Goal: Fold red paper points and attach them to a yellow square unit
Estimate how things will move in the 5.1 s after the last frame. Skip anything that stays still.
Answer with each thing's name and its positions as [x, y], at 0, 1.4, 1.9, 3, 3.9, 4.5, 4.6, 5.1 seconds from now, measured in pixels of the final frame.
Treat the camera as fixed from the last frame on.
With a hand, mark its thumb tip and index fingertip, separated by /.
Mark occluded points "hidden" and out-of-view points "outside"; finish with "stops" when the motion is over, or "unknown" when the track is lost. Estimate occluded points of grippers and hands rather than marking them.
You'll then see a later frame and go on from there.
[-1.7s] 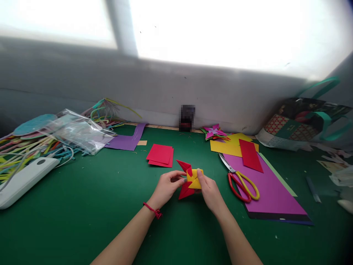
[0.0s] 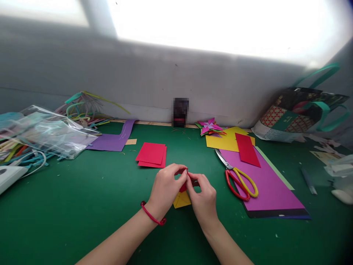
yellow origami square with red points: [181, 195] [179, 198] [178, 198] [175, 205] [177, 200] stops
left hand: [185, 171]/[189, 170] [182, 171]/[186, 171] [181, 170]/[185, 173] [181, 177]/[184, 181] [186, 174]/[187, 174] [184, 173]/[185, 176] [185, 174]/[184, 176] [186, 176]/[186, 176]
right hand: [189, 180]/[186, 177] [186, 181]/[183, 177] [186, 181]/[182, 178] [185, 183]/[182, 186] [190, 179]/[185, 180] [189, 180]/[183, 182] stops

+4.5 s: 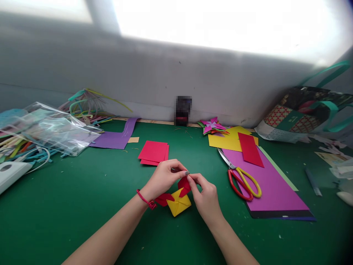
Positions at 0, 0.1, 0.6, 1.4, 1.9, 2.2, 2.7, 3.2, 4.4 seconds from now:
yellow origami square with red points: [178, 199] [178, 200] [178, 199] [187, 197] [189, 201] [188, 197] [191, 201] [197, 206] [191, 195]

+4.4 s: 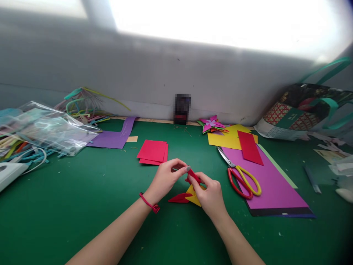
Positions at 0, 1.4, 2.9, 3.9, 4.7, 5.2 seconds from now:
yellow origami square with red points: [191, 194] [190, 193] [190, 197] [189, 201] [192, 194] [192, 191]
left hand: [189, 167]/[190, 169] [189, 168]/[191, 170] [186, 166]/[189, 173] [187, 165]/[182, 178] [188, 166]/[187, 179] [194, 177]/[196, 182]
right hand: [193, 177]/[188, 180] [192, 179]/[188, 181] [190, 178]/[186, 184] [188, 179]/[183, 184] [196, 174]/[192, 178] [198, 174]/[194, 176]

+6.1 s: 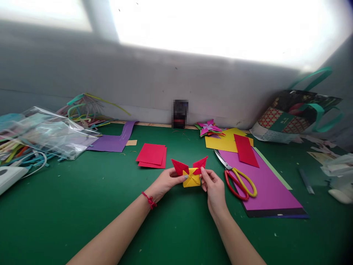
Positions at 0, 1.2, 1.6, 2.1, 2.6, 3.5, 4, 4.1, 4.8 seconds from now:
yellow origami square with red points: [191, 175] [183, 173] [186, 176] [187, 179] [187, 178] [185, 183] [183, 180] [182, 179] [185, 166]
left hand: [187, 175]/[189, 171] [183, 171]/[185, 171] [185, 174]/[185, 175] [187, 174]/[187, 178] [187, 174]/[189, 175] [188, 179]/[189, 182] [190, 181]/[191, 181] [190, 179]/[191, 180] [176, 170]/[184, 160]
right hand: [203, 170]/[200, 173] [193, 174]/[190, 174] [197, 174]/[195, 177] [198, 172]/[194, 175] [198, 172]/[194, 174] [196, 173]/[196, 176] [194, 174]/[192, 179] [194, 173]/[191, 179] [192, 178]/[192, 161]

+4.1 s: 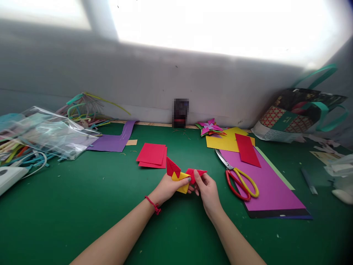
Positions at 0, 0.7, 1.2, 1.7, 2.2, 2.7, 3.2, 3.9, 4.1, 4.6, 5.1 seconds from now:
yellow origami square with red points: [183, 180] [186, 166] [193, 169] [189, 178] [188, 179] [188, 181] [186, 183] [185, 183] [190, 179] [190, 179] [183, 168]
left hand: [191, 180]/[192, 180] [177, 170]/[185, 160] [178, 166]/[181, 156] [182, 168]/[183, 168] [182, 168]/[181, 171] [183, 170]/[182, 173] [182, 173]/[181, 175] [182, 172]/[181, 174] [183, 168]/[183, 168] [184, 168]/[183, 169] [180, 163]/[184, 159]
right hand: [195, 173]/[192, 179] [193, 179]/[193, 161] [197, 171]/[193, 167] [192, 175]/[188, 175] [190, 177]/[186, 176] [190, 177]/[187, 177] [185, 181]/[187, 183] [185, 182]/[186, 183] [189, 177]/[189, 176] [191, 174]/[191, 176] [193, 180]/[191, 162]

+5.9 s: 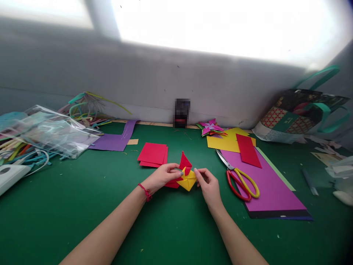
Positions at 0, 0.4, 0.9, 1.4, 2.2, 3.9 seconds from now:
yellow origami square with red points: [185, 177] [187, 184] [187, 185] [184, 189] [187, 193] [199, 157]
left hand: [184, 173]/[185, 171] [187, 177]/[186, 179] [187, 179]/[187, 180] [185, 181]/[184, 187] [189, 187]/[188, 189] [151, 158]/[141, 151]
right hand: [197, 171]/[195, 174] [194, 173]/[195, 177] [192, 175]/[194, 178] [189, 179]/[192, 181] [188, 179]/[191, 183] [206, 164]/[211, 153]

